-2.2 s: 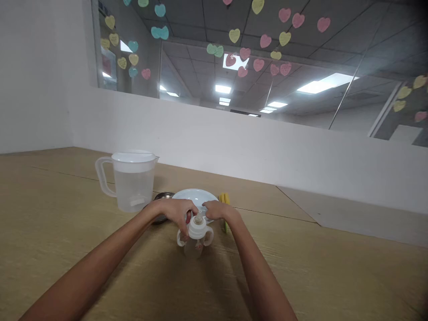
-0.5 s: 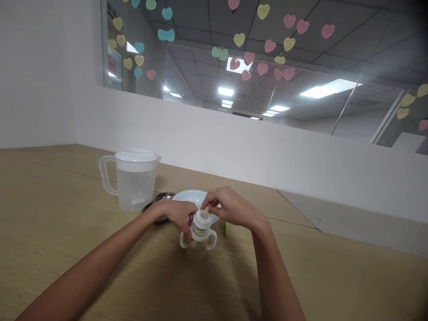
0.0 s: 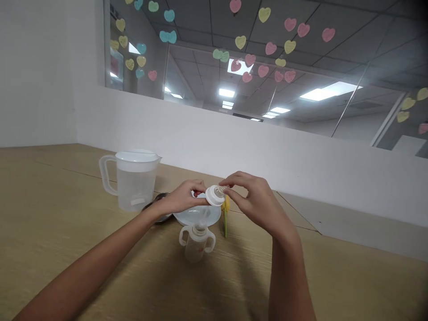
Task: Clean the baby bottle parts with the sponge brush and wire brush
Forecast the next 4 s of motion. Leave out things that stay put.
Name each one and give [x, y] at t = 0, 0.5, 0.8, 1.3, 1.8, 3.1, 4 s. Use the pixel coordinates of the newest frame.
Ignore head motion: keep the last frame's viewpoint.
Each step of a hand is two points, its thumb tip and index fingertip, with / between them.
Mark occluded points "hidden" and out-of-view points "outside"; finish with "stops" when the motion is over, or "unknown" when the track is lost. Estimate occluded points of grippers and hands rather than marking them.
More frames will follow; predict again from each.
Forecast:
white bottle collar ring: [215, 196] [231, 182] [226, 185] [221, 188] [208, 189] [190, 189] [188, 210]
clear silicone nipple: [219, 191] [237, 179] [232, 182] [226, 184] [213, 184] [249, 190] [202, 214]
bottle straw with white weight: hidden [200, 190] [195, 199] hidden hidden hidden hidden
left hand: [214, 204]/[210, 204] [203, 192]/[200, 192] [199, 202]/[195, 201] [201, 210]/[198, 208] [218, 198]/[220, 179] [194, 201]/[199, 189] [188, 214]/[190, 205]
right hand: [228, 189]/[219, 189] [247, 178]/[240, 176] [240, 180]/[233, 177] [233, 183]/[227, 180] [217, 182]/[214, 177] [251, 183]/[246, 197] [200, 220]/[205, 213]

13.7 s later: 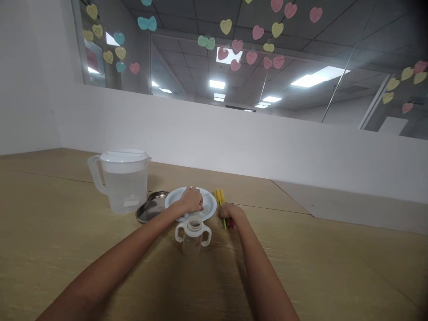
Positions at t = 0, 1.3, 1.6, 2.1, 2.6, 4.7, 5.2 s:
yellow sponge brush with green handle: [222, 206] [203, 179] [202, 181] [205, 187] [206, 187] [211, 197] [213, 193]
bottle straw with white weight: hidden [164, 176] [170, 170] hidden hidden [153, 211] [145, 216]
left hand: [203, 208]/[200, 207] [184, 166]/[183, 170] [183, 167]/[183, 168] [189, 175]/[187, 179] [194, 175]/[190, 185] [166, 196]/[163, 193] [192, 211]/[190, 204]
right hand: [220, 215]/[225, 219] [215, 194]/[222, 207] [215, 195]/[223, 208] [219, 197]/[226, 210] [219, 197]/[223, 212] [231, 188]/[225, 197] [232, 185]/[227, 195]

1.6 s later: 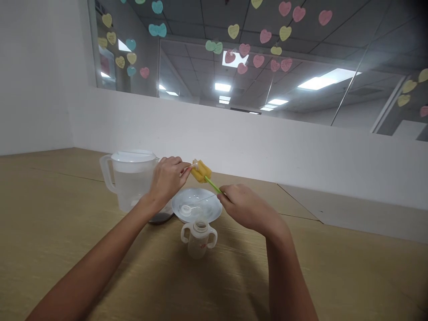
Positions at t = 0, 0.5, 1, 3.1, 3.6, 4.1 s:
yellow sponge brush with green handle: [210, 181] [213, 187] [214, 187] [219, 198] [221, 193] [221, 191]
bottle straw with white weight: [191, 168] hidden hidden [162, 210] [157, 213] [157, 213]
clear plastic bottle cap: [199, 209] [199, 209] hidden hidden [195, 206] [195, 190]
left hand: [191, 168]/[190, 169] [197, 176]/[194, 179] [201, 175]/[197, 186] [172, 196]/[170, 193] [198, 211]/[196, 204] [195, 191]/[195, 191]
right hand: [223, 196]/[231, 209] [227, 198]/[233, 211] [227, 198]/[231, 213] [239, 189]/[232, 198] [240, 186]/[235, 197] [242, 184]/[234, 190]

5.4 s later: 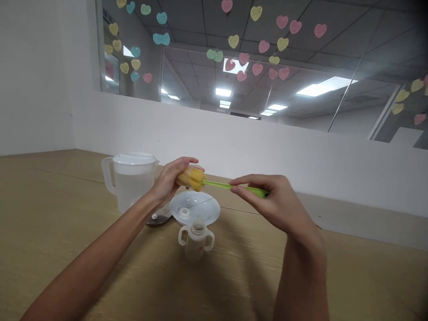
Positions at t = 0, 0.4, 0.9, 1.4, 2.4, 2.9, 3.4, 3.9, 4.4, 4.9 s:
yellow sponge brush with green handle: [213, 184] [213, 174] [210, 174] [213, 188] [209, 177] [207, 183] [213, 177] stops
clear plastic bottle cap: [189, 176] [190, 165] [184, 163] [192, 184] [179, 167] [176, 170] [166, 196] [165, 204] stops
left hand: [192, 167]/[200, 166] [194, 165]/[196, 151] [191, 163]/[185, 154] [195, 167]/[187, 185] [181, 170]/[165, 165] [185, 171]/[176, 166] [165, 198]/[170, 188] [163, 203]/[172, 191] [169, 201]/[177, 184] [200, 217]/[205, 215]
right hand: [234, 189]/[227, 191] [232, 180]/[225, 182] [228, 179]/[224, 188] [230, 188]/[225, 197] [229, 181]/[224, 188] [221, 183]/[219, 192] [228, 180]/[226, 188] stops

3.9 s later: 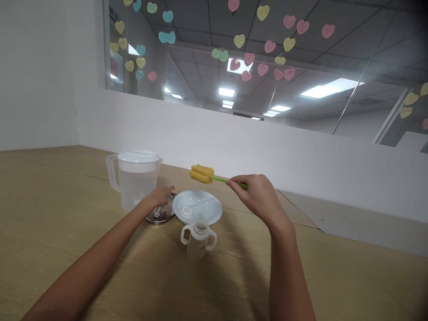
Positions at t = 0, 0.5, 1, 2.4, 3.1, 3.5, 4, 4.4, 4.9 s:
clear silicone nipple: hidden hidden [203, 214] [203, 173] [200, 176] [201, 177] [180, 172] [167, 199] hidden
left hand: [166, 201]/[175, 190] [171, 200]/[179, 182] [202, 215]/[206, 214] [200, 172]/[197, 172] [200, 174]/[196, 176] [199, 179]/[199, 178] [179, 167]/[170, 177] [163, 206]/[169, 197] [163, 213]/[170, 197]

